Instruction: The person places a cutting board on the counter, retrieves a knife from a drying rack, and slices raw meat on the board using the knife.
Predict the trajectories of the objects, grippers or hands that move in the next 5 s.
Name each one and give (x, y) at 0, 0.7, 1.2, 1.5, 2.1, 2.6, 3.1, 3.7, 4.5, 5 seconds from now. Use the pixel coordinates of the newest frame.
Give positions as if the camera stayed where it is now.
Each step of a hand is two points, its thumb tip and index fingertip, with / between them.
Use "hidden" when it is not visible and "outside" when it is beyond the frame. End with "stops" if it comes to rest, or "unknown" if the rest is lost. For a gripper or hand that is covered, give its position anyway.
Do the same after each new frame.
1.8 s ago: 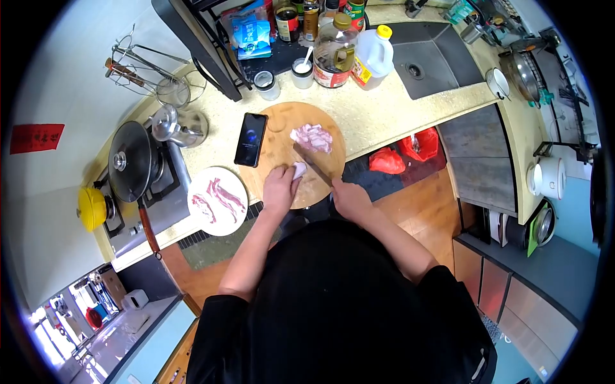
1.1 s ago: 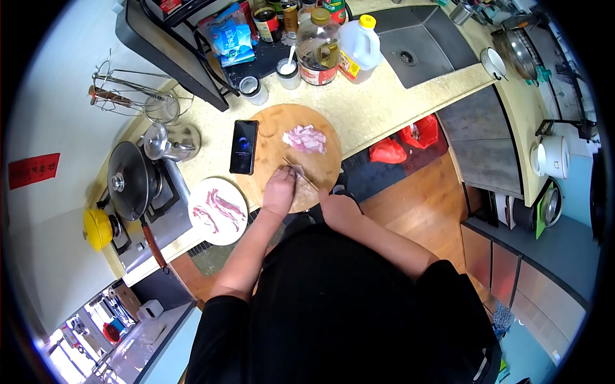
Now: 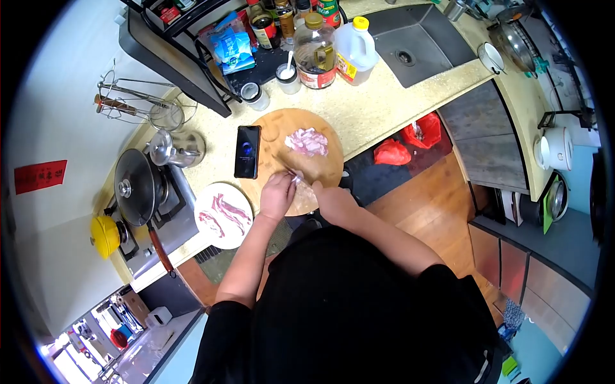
kitchen cleaver: (296, 173) (279, 165) (290, 169) (304, 155) (301, 171) (281, 161) (289, 167) (293, 173) (279, 165) (299, 152)
right hand: (321, 196)/(322, 192) (305, 190)/(305, 185) (317, 189)/(318, 184) (329, 179)/(330, 175) (329, 194)/(328, 189) (308, 183)/(308, 178) (314, 190)/(316, 185) (322, 197)/(321, 192) (302, 186)/(303, 183) (327, 172)/(327, 168)

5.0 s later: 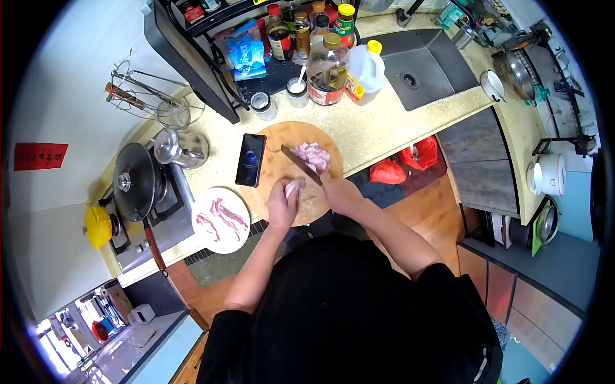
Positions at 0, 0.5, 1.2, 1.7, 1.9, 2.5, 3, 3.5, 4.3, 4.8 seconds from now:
kitchen cleaver: (302, 165) (301, 170) (284, 164) (286, 162) (298, 167) (306, 178) (292, 172) (297, 169) (296, 175) (292, 174)
piece of raw pork belly: (293, 187) (298, 181) (295, 175) (298, 174) (298, 178) (300, 181) stops
right hand: (327, 187)/(328, 183) (329, 192)/(329, 188) (311, 183)/(312, 178) (311, 182)/(311, 178) (326, 188)/(326, 184) (328, 198)/(328, 194) (313, 194)/(315, 189) (323, 191)/(323, 187) (317, 197)/(317, 193) (319, 197)/(319, 193)

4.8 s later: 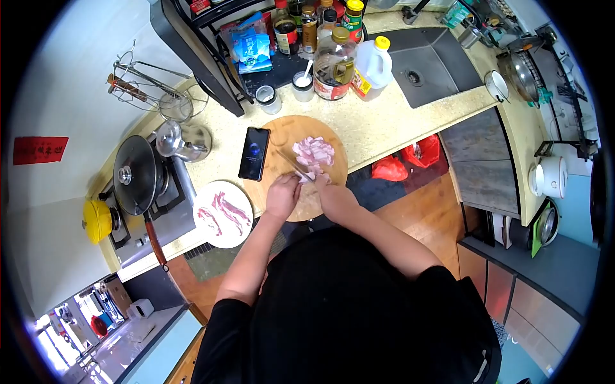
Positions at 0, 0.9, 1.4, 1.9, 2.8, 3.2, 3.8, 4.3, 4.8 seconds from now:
kitchen cleaver: (297, 168) (291, 165) (303, 169) (305, 185) (305, 169) (295, 185) (290, 181) (305, 175) (307, 171)
piece of raw pork belly: (302, 179) (301, 180) (295, 184) (299, 186) (292, 187) (295, 190) (293, 192) (287, 190) (300, 180)
left hand: (300, 185)/(298, 180) (297, 188)/(299, 182) (298, 188)/(293, 177) (294, 189)/(294, 182) (296, 191)/(287, 189) (293, 194)/(291, 188) (289, 194)/(289, 187) (288, 187)/(286, 186) (298, 188)/(290, 178)
right hand: (323, 192)/(324, 188) (311, 188)/(312, 184) (327, 194)/(328, 189) (327, 210)/(327, 206) (327, 192)/(328, 187) (321, 208)/(320, 204) (312, 207)/(311, 198) (324, 199)/(325, 194) (330, 199)/(331, 192)

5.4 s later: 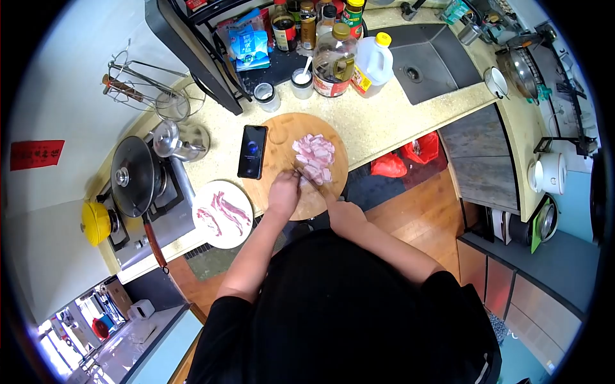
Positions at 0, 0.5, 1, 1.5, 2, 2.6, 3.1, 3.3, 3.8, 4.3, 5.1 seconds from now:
kitchen cleaver: (311, 182) (303, 174) (309, 167) (304, 182) (295, 174) (310, 176) (305, 189) (306, 191) (301, 184) (295, 177) (321, 157)
piece of raw pork belly: (301, 179) (301, 181) (296, 178) (297, 183) (298, 184) (293, 182) (295, 185) (295, 182) (294, 179) (294, 178) (297, 150)
left hand: (295, 185)/(297, 178) (293, 184)/(294, 179) (294, 177)/(291, 168) (293, 186)/(292, 180) (291, 186)/(292, 182) (298, 187)/(287, 175) (293, 189)/(293, 185) (292, 189)/(293, 187) (294, 190)/(294, 190) (292, 187)/(292, 186) (295, 160)/(296, 157)
right hand: (333, 209)/(333, 204) (320, 197)/(321, 190) (331, 193)/(331, 187) (326, 207)/(326, 203) (315, 197)/(316, 193) (333, 204)/(333, 196) (328, 212)/(327, 207) (329, 214)/(329, 210) (329, 209)/(329, 205) (319, 204)/(321, 200) (341, 183)/(346, 179)

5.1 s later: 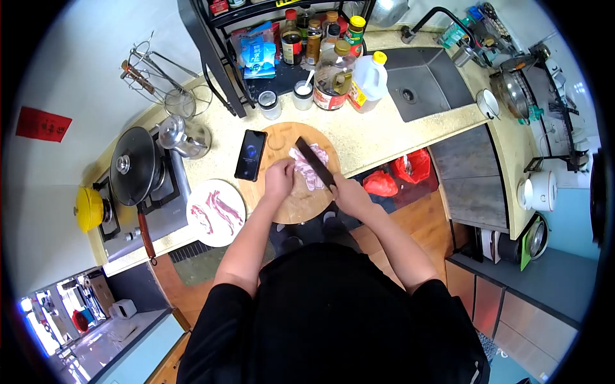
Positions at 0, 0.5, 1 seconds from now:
kitchen cleaver: (315, 163) (293, 191) (285, 189)
left hand: (291, 164)/(292, 162) (248, 209)/(249, 204) (208, 227)/(205, 221)
right hand: (332, 188)/(338, 185) (318, 205)/(318, 199) (301, 204)/(304, 199)

